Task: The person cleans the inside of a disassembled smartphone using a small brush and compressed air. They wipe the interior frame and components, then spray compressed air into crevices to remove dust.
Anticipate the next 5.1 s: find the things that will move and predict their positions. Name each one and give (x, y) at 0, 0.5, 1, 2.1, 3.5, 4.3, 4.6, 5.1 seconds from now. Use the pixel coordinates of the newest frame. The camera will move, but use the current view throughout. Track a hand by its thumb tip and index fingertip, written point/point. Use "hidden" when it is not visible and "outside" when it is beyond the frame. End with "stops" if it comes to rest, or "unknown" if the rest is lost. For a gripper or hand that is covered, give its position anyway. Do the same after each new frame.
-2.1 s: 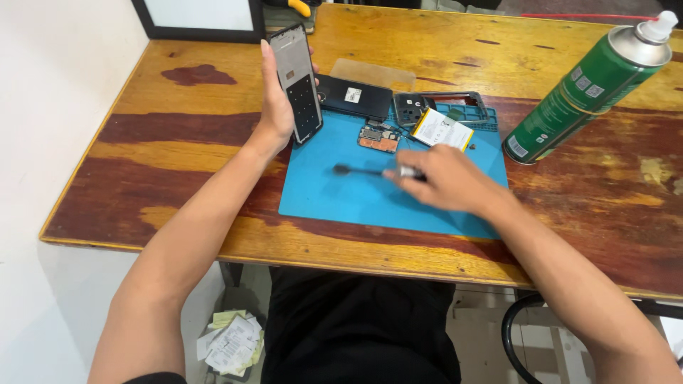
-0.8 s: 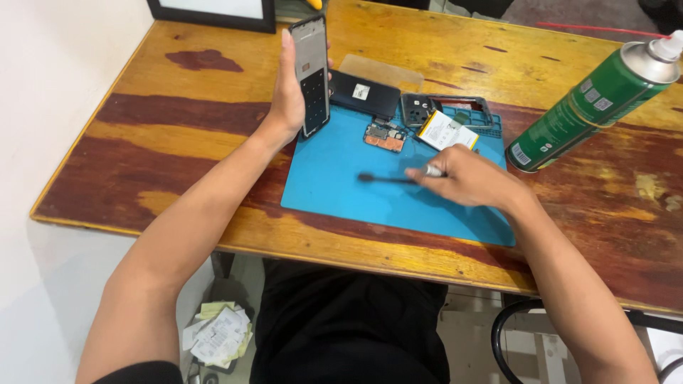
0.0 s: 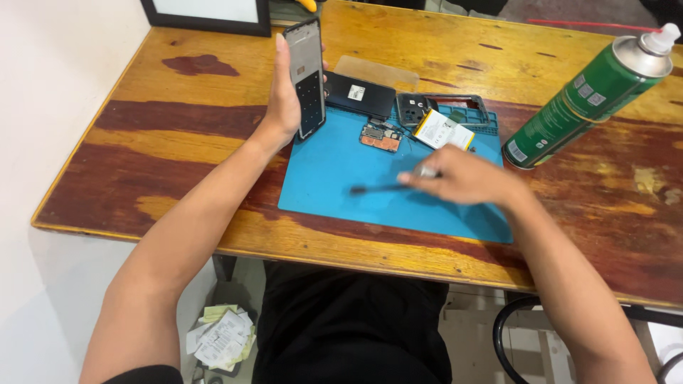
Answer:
black toothbrush: (407, 187) (406, 207) (416, 203) (425, 198) (427, 196) (404, 176) (396, 176) (386, 202)
silver metal precision tool: (429, 171) (423, 190) (434, 186) (445, 178) (445, 175) (423, 165) (416, 167) (409, 187)
right hand: (404, 184)/(438, 196) (402, 203)/(444, 206) (411, 200)/(454, 207) (422, 199)/(459, 208) (423, 193)/(461, 200) (400, 174)/(436, 188) (389, 174)/(423, 190) (384, 201)/(422, 212)

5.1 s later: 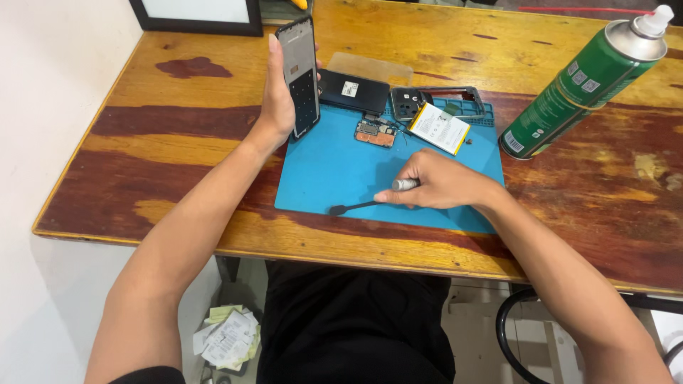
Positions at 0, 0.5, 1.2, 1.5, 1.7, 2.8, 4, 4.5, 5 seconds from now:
silver and black phone mid-frame: (299, 76) (299, 79) (299, 80) (299, 77) (300, 80) (301, 80) (303, 86) (316, 95) (319, 98)
black toothbrush: (384, 201) (372, 184) (352, 205) (368, 204) (412, 167) (476, 177) (437, 170) stops
silver metal precision tool: (407, 185) (393, 175) (374, 195) (393, 188) (433, 156) (503, 154) hidden hidden hidden
left hand: (270, 47)/(318, 50) (269, 45)/(316, 49) (270, 48)/(316, 52) (270, 47)/(317, 52) (270, 48)/(317, 52) (274, 51)/(319, 54) (271, 55)/(324, 61) (274, 48)/(345, 63) (276, 50)/(349, 68)
right hand: (382, 200)/(421, 209) (365, 182)/(403, 194) (348, 204)/(389, 211) (369, 200)/(407, 204) (407, 166)/(444, 178) (477, 175)/(513, 184) outside outside outside

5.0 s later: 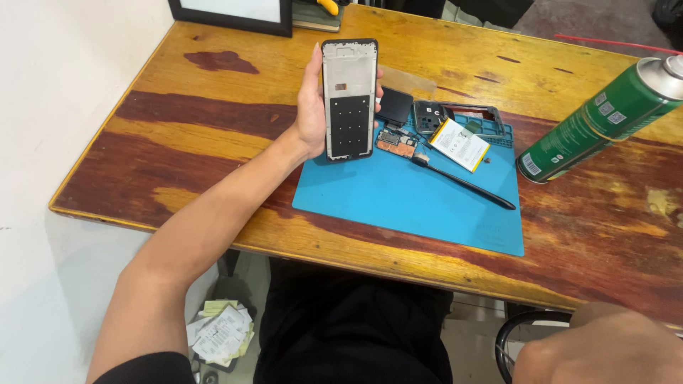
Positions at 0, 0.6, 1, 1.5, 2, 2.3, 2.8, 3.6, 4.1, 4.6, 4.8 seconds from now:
silver and black phone mid-frame: (349, 99) (348, 98) (349, 100) (359, 109) (362, 111) (366, 117) stops
silver metal precision tool: hidden hidden hidden (437, 165) (449, 162) (401, 182) (397, 193) (403, 185) stops
left hand: (314, 47)/(382, 72) (311, 47)/(382, 70) (312, 48)/(382, 73) (321, 55)/(387, 78) (333, 64)/(396, 84) (337, 69)/(399, 94) (334, 69)/(391, 97) stops
right hand: outside outside outside/(560, 383) (419, 176)/(433, 165) (441, 150)/(412, 148) (387, 183)/(372, 168) (380, 194)/(369, 173) (379, 184)/(369, 176) stops

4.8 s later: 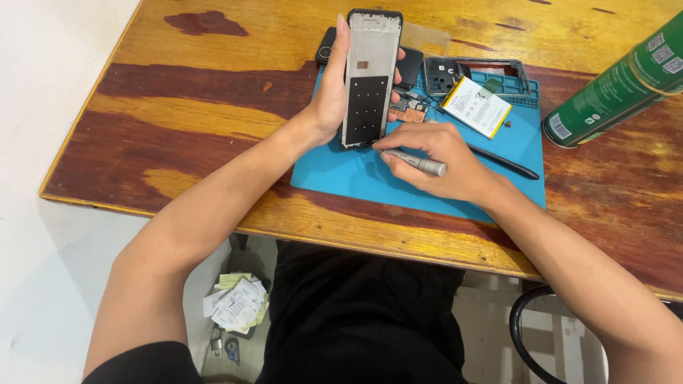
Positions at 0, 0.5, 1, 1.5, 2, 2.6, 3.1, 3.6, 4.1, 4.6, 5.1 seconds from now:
silver and black phone mid-frame: (370, 78) (371, 82) (391, 85) (443, 61) (431, 79) (438, 98) (420, 119) (394, 114) stops
black toothbrush: (486, 154) (486, 154) (486, 154) (486, 154) (486, 154) (486, 154) (486, 154) (486, 154) (486, 154) (524, 185) (464, 199)
silver metal precision tool: (414, 161) (440, 145) (506, 115) (532, 75) (538, 65) (520, 68) (470, 101) (470, 156) (485, 125) (485, 155) (481, 173)
tiny black phone component: hidden (359, 145) (359, 145) (359, 145) (366, 147) (409, 94) (428, 113) (429, 97) (427, 96) (415, 91) (409, 110)
left hand: (335, 19)/(403, 56) (337, 15)/(389, 54) (376, 39)/(387, 60) (379, 127)/(363, 111) (364, 148)/(368, 140) (403, 97)/(411, 93) (413, 122)/(421, 112) (413, 101)/(431, 100) (414, 104)/(431, 95) (409, 95)/(425, 85) (405, 113)/(416, 104)
right hand: (386, 161)/(377, 150) (409, 136)/(399, 133) (462, 87)/(434, 103) (505, 49)/(496, 82) (510, 49)/(482, 69) (488, 62)/(474, 84) (455, 90)/(460, 93) (429, 128)/(444, 92) (478, 139)/(491, 131) (488, 179)/(484, 161) (476, 202)/(474, 197)

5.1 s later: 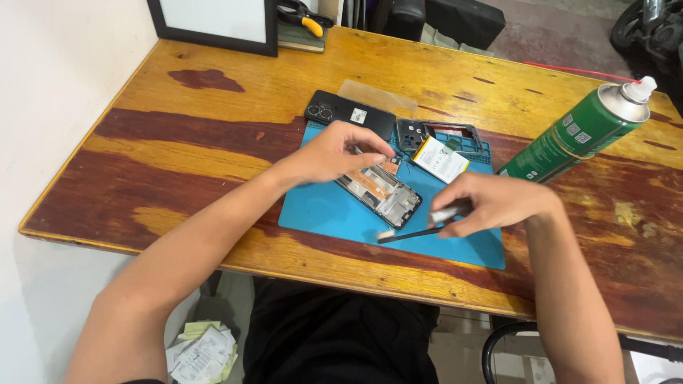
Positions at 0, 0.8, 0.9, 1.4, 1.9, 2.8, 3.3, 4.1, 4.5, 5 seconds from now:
black toothbrush: (432, 230) (439, 201) (437, 201) (418, 207) (428, 207) (430, 209) (424, 211) (429, 203) (432, 208) (445, 187)
silver metal precision tool: (446, 214) (456, 191) (454, 191) (436, 198) (444, 197) (443, 201) (435, 204) (440, 197) (438, 200) (456, 180)
tiny black phone component: (386, 159) (374, 208) (374, 208) (369, 205) (372, 207) (373, 207) (370, 205) (373, 205) (377, 207) (399, 207)
left hand: (381, 162)/(391, 155) (367, 213)/(377, 206) (366, 212)/(377, 203) (366, 209)/(370, 199) (365, 209)/(368, 206) (365, 208)/(367, 204) (364, 206)/(368, 201) (364, 207)/(366, 203) (370, 211)/(370, 202) (393, 211)/(398, 203)
right hand: (443, 239)/(441, 235) (447, 208)/(451, 209) (446, 209)/(442, 208) (422, 215)/(432, 221) (431, 212)/(447, 217) (433, 215)/(445, 218) (428, 220)/(438, 224) (427, 212)/(447, 217) (423, 217)/(450, 217) (437, 196)/(463, 202)

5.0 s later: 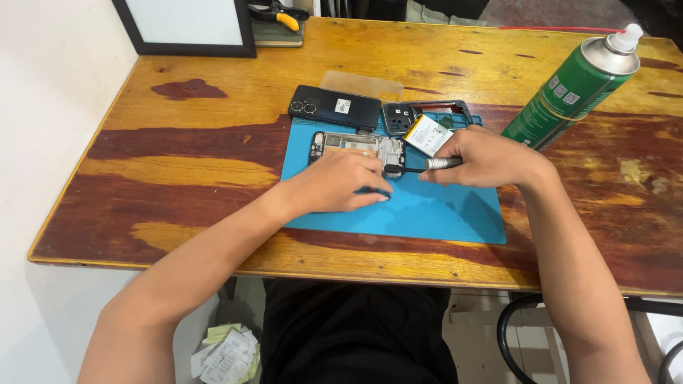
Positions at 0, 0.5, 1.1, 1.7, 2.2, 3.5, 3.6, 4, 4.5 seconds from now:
black toothbrush: (433, 171) (421, 129) (396, 138) (419, 117) (409, 131) (389, 168) stops
silver metal precision tool: (444, 162) (443, 131) (416, 153) (421, 136) (417, 145) (429, 161) (426, 166) (411, 169) (409, 175)
tiny black phone component: (388, 196) (379, 134) (362, 114) (367, 117) (367, 115) (376, 132) (377, 136) (379, 133) (372, 129)
left hand: (381, 201)/(387, 193) (375, 137)/(381, 138) (356, 119)/(365, 116) (361, 123)/(368, 120) (358, 119)/(368, 118) (370, 134)/(376, 136) (371, 136)/(376, 141) (373, 136)/(380, 143) (368, 130)/(374, 134)
right hand: (426, 181)/(453, 183) (419, 141)/(433, 153) (390, 142)/(418, 161) (399, 117)/(429, 141) (392, 133)/(417, 154) (404, 135)/(407, 119) (400, 135)/(399, 120) (388, 150)/(388, 122) (384, 154)/(381, 133)

